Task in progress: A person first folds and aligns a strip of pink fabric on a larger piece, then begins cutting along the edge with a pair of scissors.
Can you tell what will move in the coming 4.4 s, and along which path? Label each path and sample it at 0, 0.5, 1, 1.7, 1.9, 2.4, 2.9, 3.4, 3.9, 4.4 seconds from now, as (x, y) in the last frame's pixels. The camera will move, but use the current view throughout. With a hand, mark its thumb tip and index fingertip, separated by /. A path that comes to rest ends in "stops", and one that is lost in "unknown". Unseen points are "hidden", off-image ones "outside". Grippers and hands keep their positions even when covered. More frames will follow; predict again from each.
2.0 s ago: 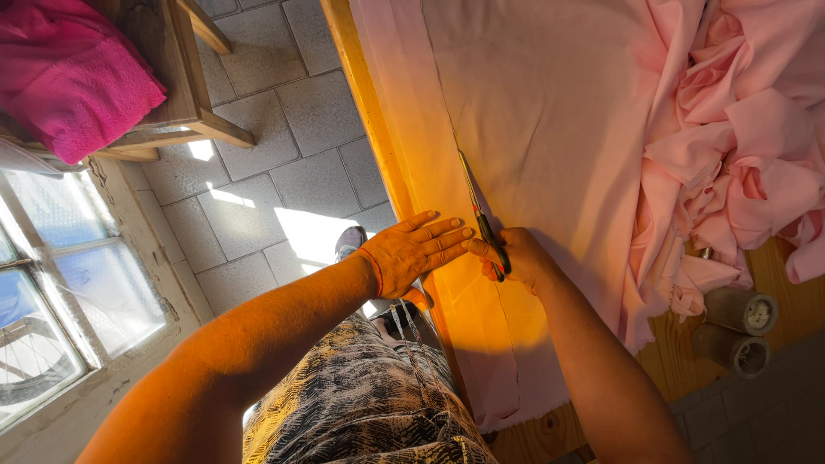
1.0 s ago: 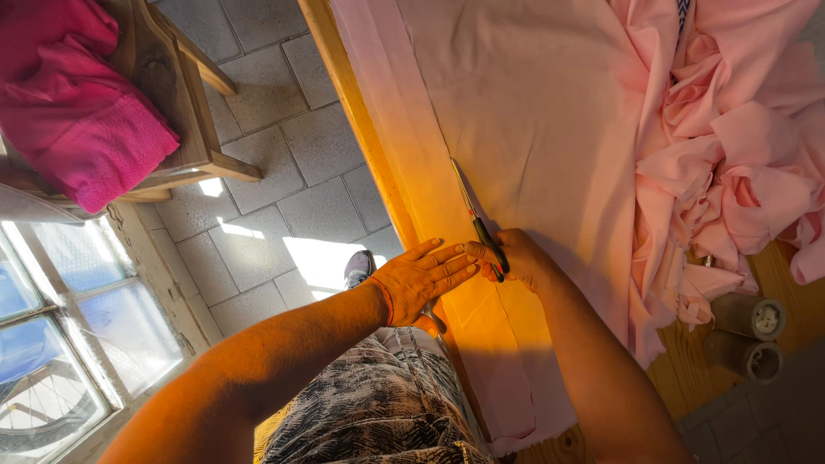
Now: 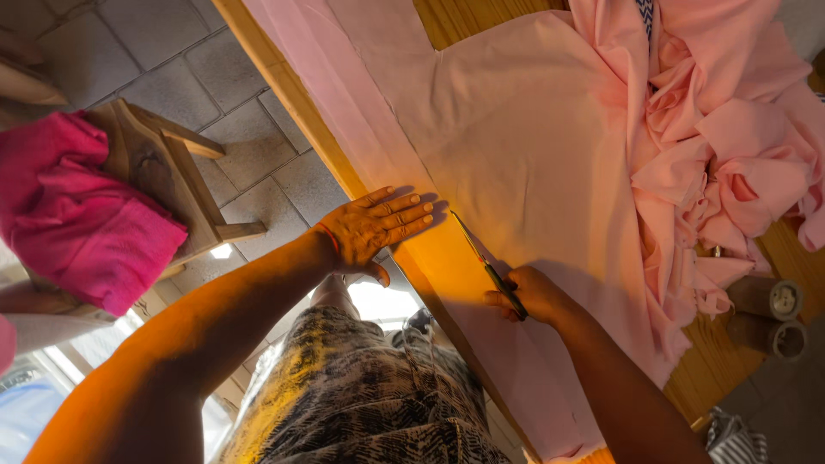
black-handled scissors: (489, 268) (487, 268) (483, 258) (483, 255) (481, 250) (479, 246) (475, 238) (467, 229) (466, 225) (462, 220)
left hand: (388, 294)/(434, 220) (370, 275)/(430, 217) stops
right hand: (478, 299)/(503, 309) (481, 301)/(503, 308) (476, 293)/(497, 301) (476, 288)/(494, 294) (471, 283)/(491, 288) (471, 276)/(490, 284) (467, 268)/(487, 276) (459, 257)/(480, 267) (456, 254)/(478, 265) (451, 248)/(474, 259)

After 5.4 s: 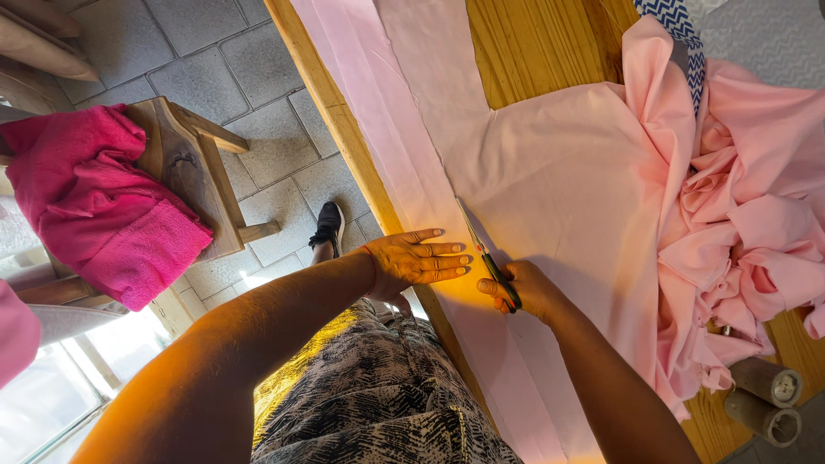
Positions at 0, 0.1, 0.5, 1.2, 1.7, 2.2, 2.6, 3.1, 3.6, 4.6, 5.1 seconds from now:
black-handled scissors: (486, 256) (486, 256) (483, 248) (477, 238) (475, 232) (472, 224) (469, 221) (466, 211) (465, 209) (461, 199) (460, 198)
left hand: (401, 317)/(462, 273) (400, 317)/(462, 273) (402, 314)/(462, 273) (393, 294)/(459, 271) (392, 293)/(458, 271) (392, 293)/(458, 271) (397, 289)/(460, 271) (421, 286)/(461, 270) (361, 216)/(413, 153) unknown
right hand: (471, 284)/(492, 295) (470, 283)/(492, 295) (467, 276)/(489, 288) (462, 263)/(483, 278) (458, 257)/(480, 273) (457, 250)/(477, 265) (458, 247)/(475, 260) (455, 237)/(473, 254) (449, 236)/(471, 250) (447, 228)/(469, 241) (448, 226)/(469, 239)

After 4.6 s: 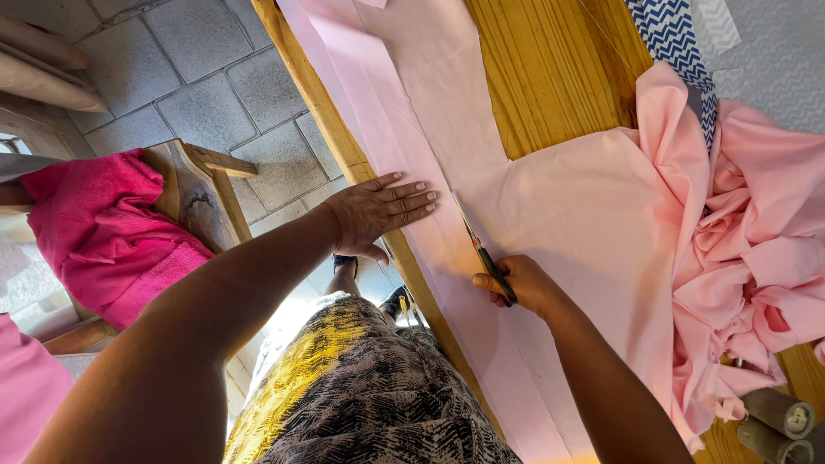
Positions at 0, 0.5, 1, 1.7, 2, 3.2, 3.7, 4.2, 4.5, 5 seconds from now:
black-handled scissors: (481, 250) (480, 249) (476, 241) (472, 232) (472, 231) (463, 211) (467, 214) (508, 337) (515, 398) outside
right hand: (468, 280)/(489, 290) (469, 278)/(489, 288) (462, 270)/(484, 281) (459, 260)/(480, 273) (458, 259)/(480, 272) (449, 239)/(470, 254) (453, 246)/(475, 259) (492, 372)/(520, 380) (499, 436)/(531, 443) outside

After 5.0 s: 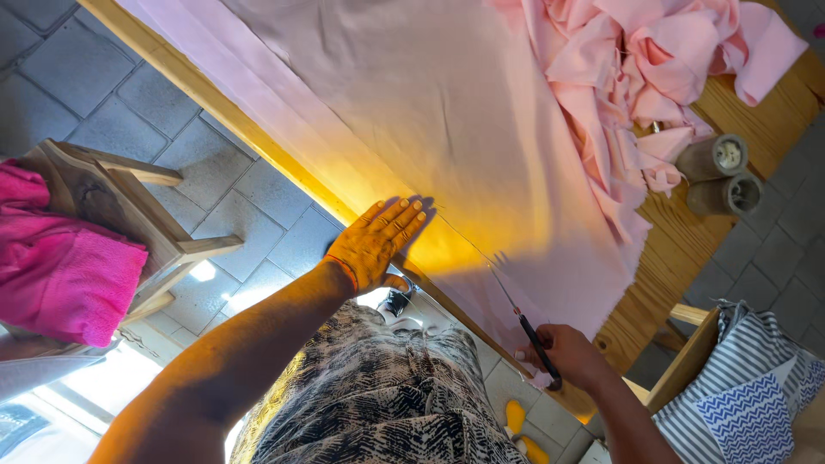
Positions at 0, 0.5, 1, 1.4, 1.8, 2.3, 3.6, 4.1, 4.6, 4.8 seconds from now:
black-handled scissors: (522, 318) (539, 358) (566, 367) (588, 383) (614, 410) (606, 364) (610, 405) (600, 400) (603, 404) (607, 408)
left hand: (410, 288)/(425, 214) (430, 317)/(464, 253) (459, 333)/(493, 271) (516, 372)/(532, 302) (519, 377)/(527, 359) (524, 392)/(509, 363) (555, 404)/(566, 389) (538, 403)/(552, 394) (539, 398)/(551, 388) (539, 399)/(556, 388)
right hand: (513, 354)/(538, 354) (523, 389)/(541, 401) (552, 398)/(564, 399) (590, 417)/(615, 413) (627, 447)/(646, 440) (582, 402)/(589, 387) (621, 442)/(634, 439) (611, 436)/(622, 433) (616, 441)/(626, 440) (620, 444)/(629, 443)

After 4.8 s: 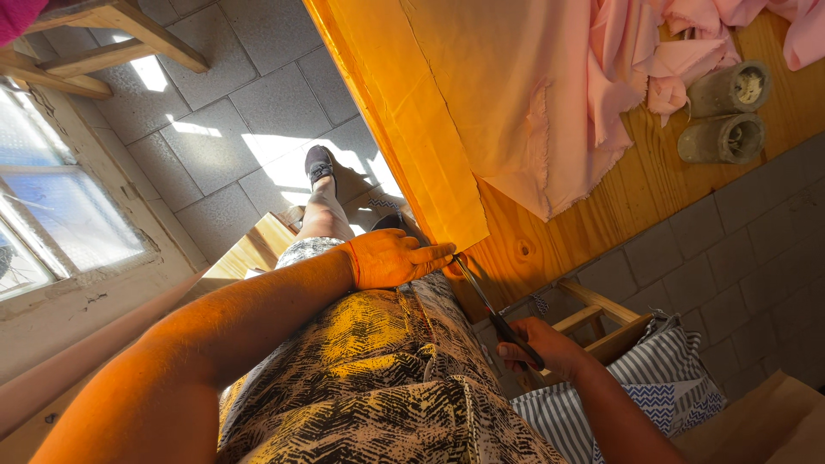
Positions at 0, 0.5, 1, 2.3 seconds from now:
black-handled scissors: (495, 314) (485, 296) (485, 290) (483, 283)
right hand: (492, 350)/(501, 356) (476, 330)/(488, 335) (476, 324)/(490, 328) (472, 315)/(490, 324)

